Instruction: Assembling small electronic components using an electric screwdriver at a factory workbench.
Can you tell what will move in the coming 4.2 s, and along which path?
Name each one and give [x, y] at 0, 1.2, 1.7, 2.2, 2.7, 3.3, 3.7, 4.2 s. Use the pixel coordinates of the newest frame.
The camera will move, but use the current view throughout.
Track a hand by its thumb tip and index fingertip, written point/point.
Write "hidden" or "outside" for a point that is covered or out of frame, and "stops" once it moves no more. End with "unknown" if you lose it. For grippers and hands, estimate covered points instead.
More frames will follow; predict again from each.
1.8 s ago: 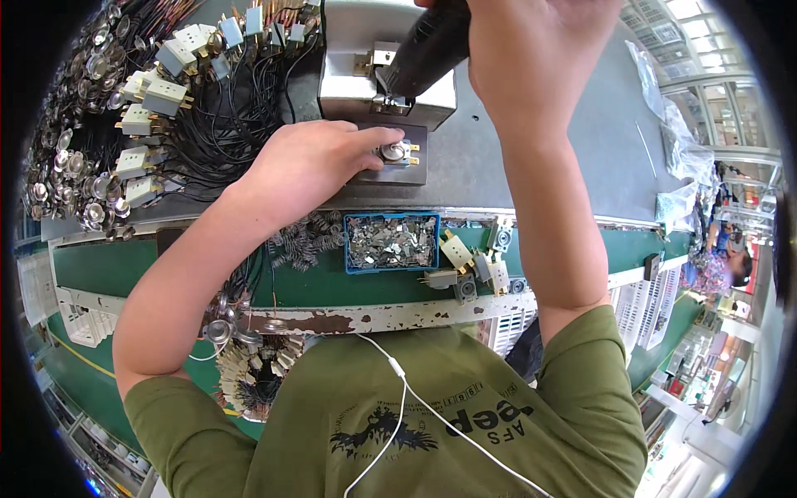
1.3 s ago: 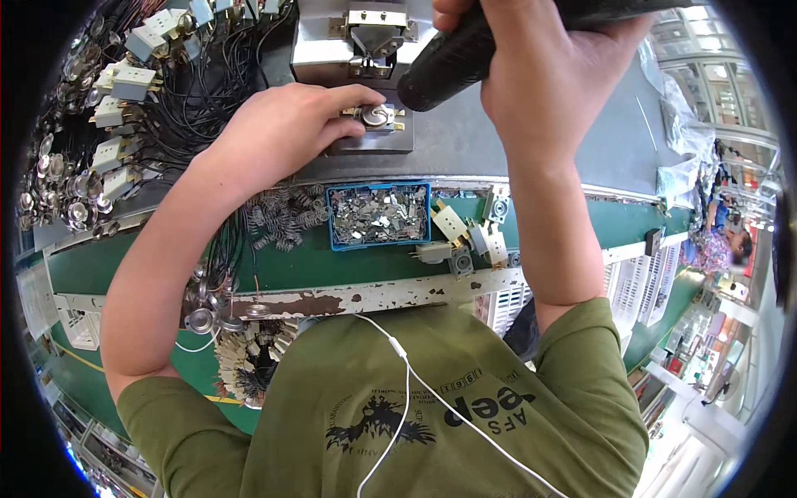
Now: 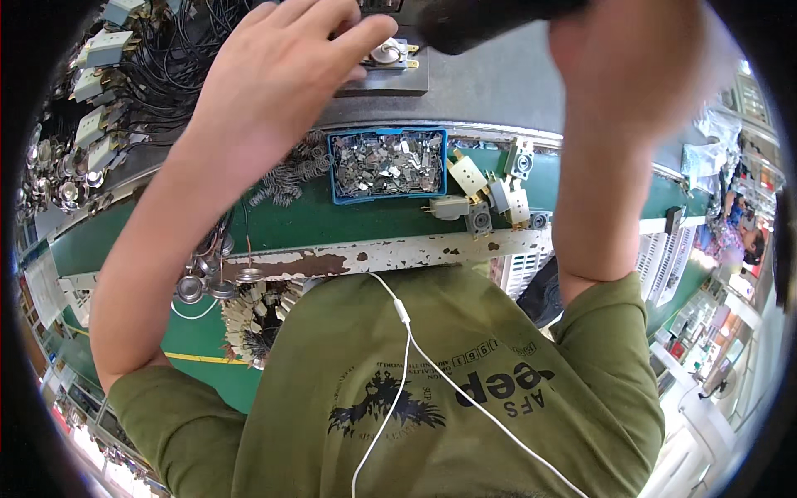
black electric screwdriver: [486, 20] outside outside outside outside [377, 5] [351, 15] [346, 31]
left hand: [361, 63]/[376, 37] [385, 180]/[391, 169] [369, 173]/[381, 167] [350, 170]/[378, 160] [350, 70]/[336, 63] [336, 79]/[339, 68] [345, 76]/[341, 57] [361, 70]/[332, 57]

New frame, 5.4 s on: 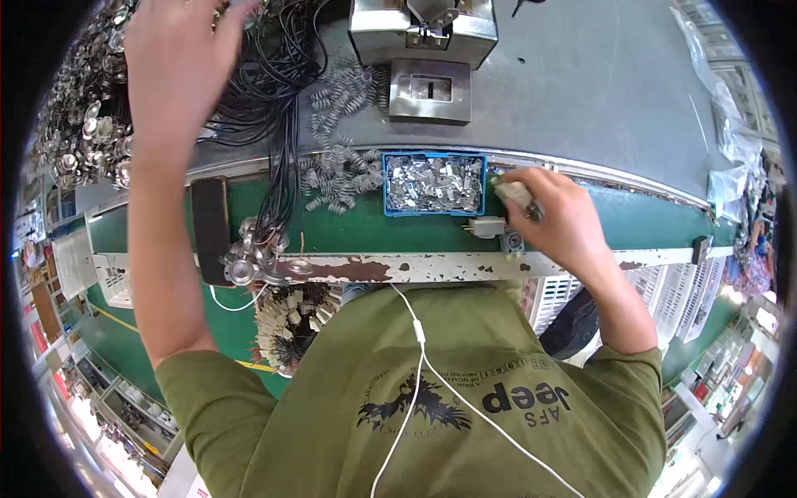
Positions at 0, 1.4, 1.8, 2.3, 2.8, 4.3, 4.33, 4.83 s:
white and grey thermostat body: [516, 195] [426, 83] stops
metal disc cap with black-sleeved capillary: [299, 266] [299, 266] [298, 267] [425, 283] [442, 131] [482, 145] [482, 144] [499, 109]
left hand: outside [294, 63]/[300, 38] [307, 58]/[301, 46] [307, 52]/[317, 39] [419, 86]/[414, 69] [395, 142]/[394, 125] [394, 142]/[393, 124] [425, 149]/[422, 143]
right hand: [513, 207]/[510, 177] [449, 100]/[438, 82] [307, 219]/[307, 155] [378, 231]/[352, 225] [483, 153]/[461, 124] [488, 134]/[448, 113] [488, 132]/[448, 112] [511, 116]/[487, 81]

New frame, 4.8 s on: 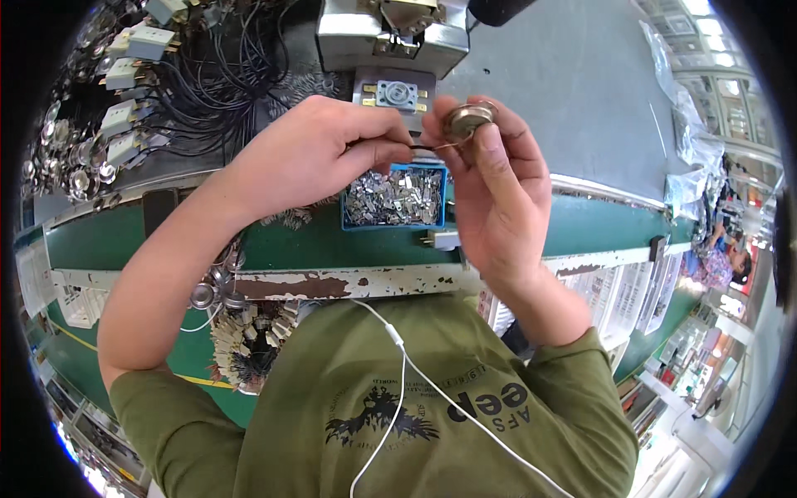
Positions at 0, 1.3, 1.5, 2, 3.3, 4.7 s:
black electric screwdriver: [498, 10] [498, 10] [498, 10] [498, 10] outside [480, 36]
metal disc cap with black-sleeved capillary: [467, 121] [401, 196] [401, 169] [382, 100] [402, 101] [395, 97]
left hand: [393, 160]/[390, 153] [373, 194]/[388, 162] [376, 190]/[415, 152] [369, 113]/[385, 87] [378, 110]/[401, 85] [383, 107]/[389, 83]
right hand: [483, 130]/[460, 94] [447, 176]/[436, 125] [481, 155]/[476, 103] outside unknown

